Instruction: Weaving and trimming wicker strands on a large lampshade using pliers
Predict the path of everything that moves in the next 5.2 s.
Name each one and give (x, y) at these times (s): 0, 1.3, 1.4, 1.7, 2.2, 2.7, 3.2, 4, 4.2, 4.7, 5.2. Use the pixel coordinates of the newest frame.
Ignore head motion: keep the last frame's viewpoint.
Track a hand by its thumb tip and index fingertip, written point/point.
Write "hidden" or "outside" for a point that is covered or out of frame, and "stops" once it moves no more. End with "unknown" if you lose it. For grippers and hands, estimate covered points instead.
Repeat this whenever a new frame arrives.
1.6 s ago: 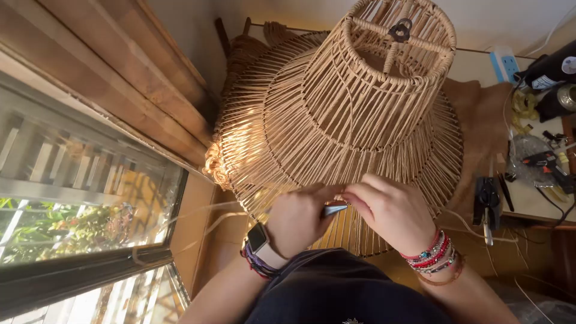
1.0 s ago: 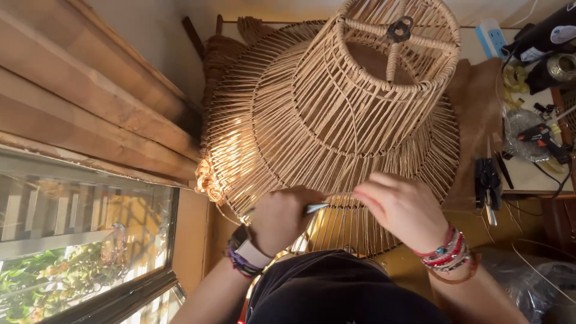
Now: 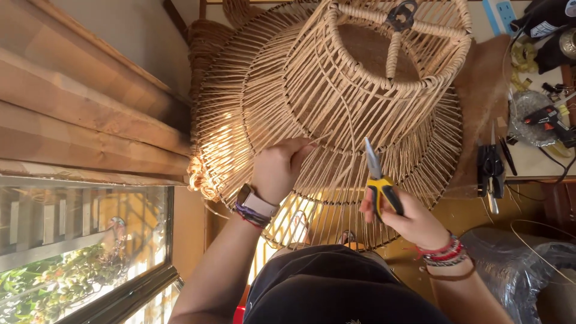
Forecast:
yellow and black pliers: (379, 182) (377, 174) (376, 172) (405, 168) (401, 170) (461, 165) (423, 154) (440, 143) (438, 138) (439, 141) (429, 138)
long wicker strand: (322, 147) (343, 144) (345, 143) (364, 141) (350, 141) (412, 144) (393, 139) (412, 130) stops
left hand: (314, 147)/(313, 144) (336, 150)/(336, 149) (336, 149)/(336, 148) (347, 149)/(338, 149) (362, 152)/(361, 152) (397, 161)/(392, 158) (384, 146)/(382, 148) (407, 139)/(406, 140) (407, 138)/(407, 140) (402, 134)/(400, 140) (410, 133)/(404, 138)
right hand: (378, 212)/(362, 202) (392, 206)/(366, 186) (391, 204)/(364, 183) (423, 189)/(419, 174) (424, 198)/(400, 190) (480, 178)/(474, 165) (447, 176)/(425, 176) (466, 161)/(445, 162) (467, 158)/(447, 159) (463, 164)/(446, 166) (444, 152)/(433, 144)

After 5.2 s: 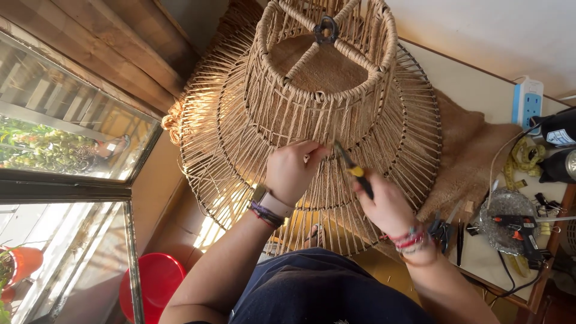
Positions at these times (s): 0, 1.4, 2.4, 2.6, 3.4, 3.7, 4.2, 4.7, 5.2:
yellow and black pliers: (356, 171) (233, 155) (238, 174) (244, 176) (250, 181) (248, 178) (221, 165) (223, 165) (226, 163)
long wicker strand: (328, 147) (317, 131) (322, 131) (360, 127) (329, 134) (331, 130) (372, 132) (322, 134) (368, 133)
left hand: (325, 151)/(320, 154) (241, 157)/(244, 149) (241, 177)/(253, 170) (242, 181)/(256, 172) (250, 187)/(264, 178) (247, 185)/(260, 175) (223, 169)/(238, 164) stops
right hand: (362, 191)/(357, 178) (372, 135)/(360, 135) (364, 138)/(368, 134) (424, 148)/(413, 140) (360, 129)/(396, 107) (374, 135)/(368, 130) (430, 133)/(427, 137) (341, 139)/(343, 143) (413, 131)/(414, 136)

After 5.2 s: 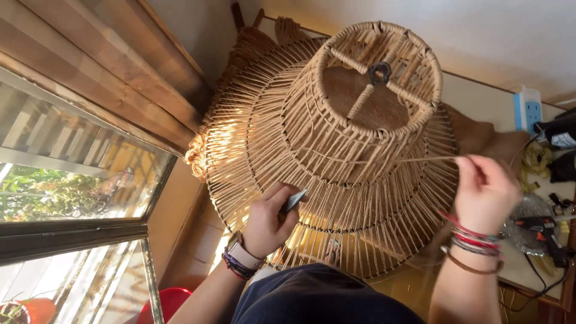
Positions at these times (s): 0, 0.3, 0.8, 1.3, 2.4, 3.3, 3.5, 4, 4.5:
large wicker lampshade: (337, 146) (337, 146) (337, 146) (337, 146) (334, 134) (336, 135) (335, 136) (334, 136) (320, 134)
yellow and black pliers: (291, 201) (287, 200) (278, 200) (294, 169) (288, 124) (308, 151) (308, 153) (286, 182) (303, 172)
long wicker strand: (419, 159) (395, 158) (408, 158) (377, 162) (344, 157) (379, 170) (384, 174) (383, 164) (389, 163)
left hand: (291, 208)/(307, 200) (287, 207)/(302, 199) (281, 205)/(293, 201) (297, 165)/(305, 161) (316, 134)/(312, 135) (334, 151)/(333, 156) (330, 150)/(333, 153) (295, 166)/(306, 151) (309, 161)/(318, 131)
right hand: (463, 155)/(464, 159) (428, 159)/(432, 155) (439, 166)/(441, 166) (402, 163)/(411, 160) (360, 163)/(363, 162) (390, 170)/(394, 168) (396, 172)/(391, 173) (397, 165)/(394, 167) (400, 162)/(410, 176)

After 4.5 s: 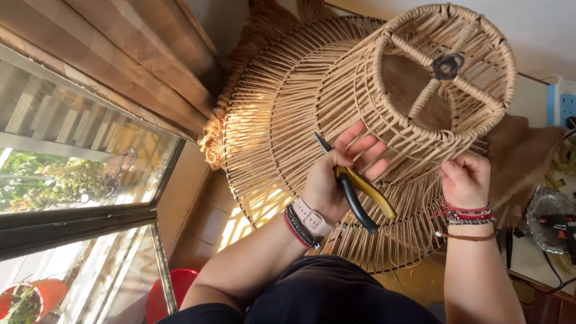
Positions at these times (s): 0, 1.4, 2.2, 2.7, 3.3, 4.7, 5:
large wicker lampshade: (369, 133) (367, 129) (384, 144) (376, 138) (365, 117) (352, 126) (354, 133)
yellow and black pliers: (347, 175) (371, 202) (404, 203) (330, 204) (293, 111) (332, 107) (336, 109)
long wicker strand: (432, 163) (434, 163) (445, 155) (485, 230) (485, 230) (361, 140) (385, 152)
left hand: (355, 163)/(365, 129) (378, 193)/(389, 156) (409, 192)/(404, 153) (336, 204)/(323, 170) (290, 115)/(300, 79) (360, 117)/(379, 93) (361, 129)/(379, 95)
right hand: (445, 163)/(455, 179) (441, 161)/(454, 176) (453, 148)/(464, 166) (442, 148)/(453, 125) (390, 64)/(416, 75) (363, 145)/(360, 142) (399, 172)/(402, 177)

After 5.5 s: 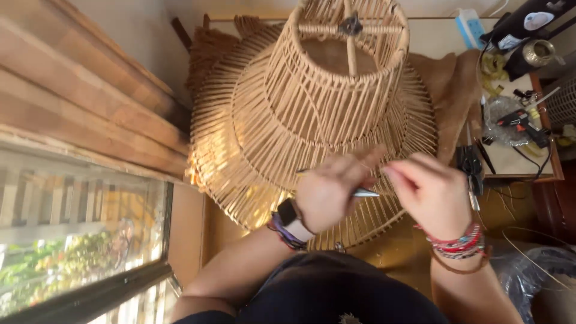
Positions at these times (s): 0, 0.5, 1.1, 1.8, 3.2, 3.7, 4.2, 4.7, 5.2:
yellow and black pliers: (356, 192) (355, 209) (227, 180) (248, 174) (279, 175) (290, 156) (306, 163) (343, 158) (317, 161)
long wicker strand: (380, 168) (358, 189) (327, 156) (325, 148) (319, 172) (297, 116) (249, 87) (294, 119) (298, 121)
left hand: (372, 180)/(383, 148) (362, 207)/(368, 180) (233, 178)/(237, 173) (248, 167)/(256, 161) (308, 178)/(311, 185) (300, 118)/(311, 115) (252, 98)/(265, 96) (277, 120)/(282, 115) (285, 119)/(285, 118)
right hand: (388, 169)/(388, 169) (362, 194)/(371, 194) (409, 166)/(411, 164) (384, 155)/(387, 153) (323, 156)/(314, 164) (291, 182)/(293, 162) (306, 178)/(300, 152) (336, 184)/(323, 169) (317, 181)/(305, 174)

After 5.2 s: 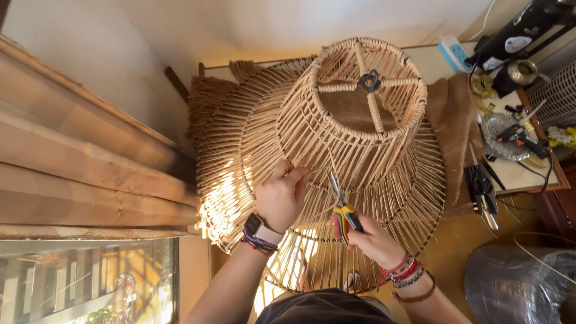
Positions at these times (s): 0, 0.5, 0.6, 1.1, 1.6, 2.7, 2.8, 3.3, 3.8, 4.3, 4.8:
yellow and black pliers: (343, 210) (345, 208) (343, 205) (400, 220) (368, 198) (398, 187) (433, 186) (407, 184) (450, 171) (414, 165) (432, 155)
long wicker strand: (319, 172) (322, 174) (322, 173) (365, 193) (338, 172) (365, 171) (385, 169) (365, 173) (398, 164) (381, 161) (403, 153)
left hand: (309, 175)/(308, 172) (312, 176)/(314, 175) (310, 177)/(315, 179) (362, 202)/(366, 192) (335, 176)/(333, 178) (375, 176)/(364, 176) (380, 181)/(374, 180) (378, 176)/(375, 180) (422, 171)/(417, 159) (392, 164)/(388, 168) (418, 153)/(419, 166)
right hand: (346, 231)/(332, 224) (346, 228)/(333, 223) (345, 226)/(332, 223) (406, 233)/(406, 216) (381, 225)/(363, 223) (408, 196)/(407, 193) (444, 196)/(441, 191) (429, 200)/(413, 202) (464, 178)/(451, 166) (437, 177)/(421, 183) (451, 165)/(436, 164)

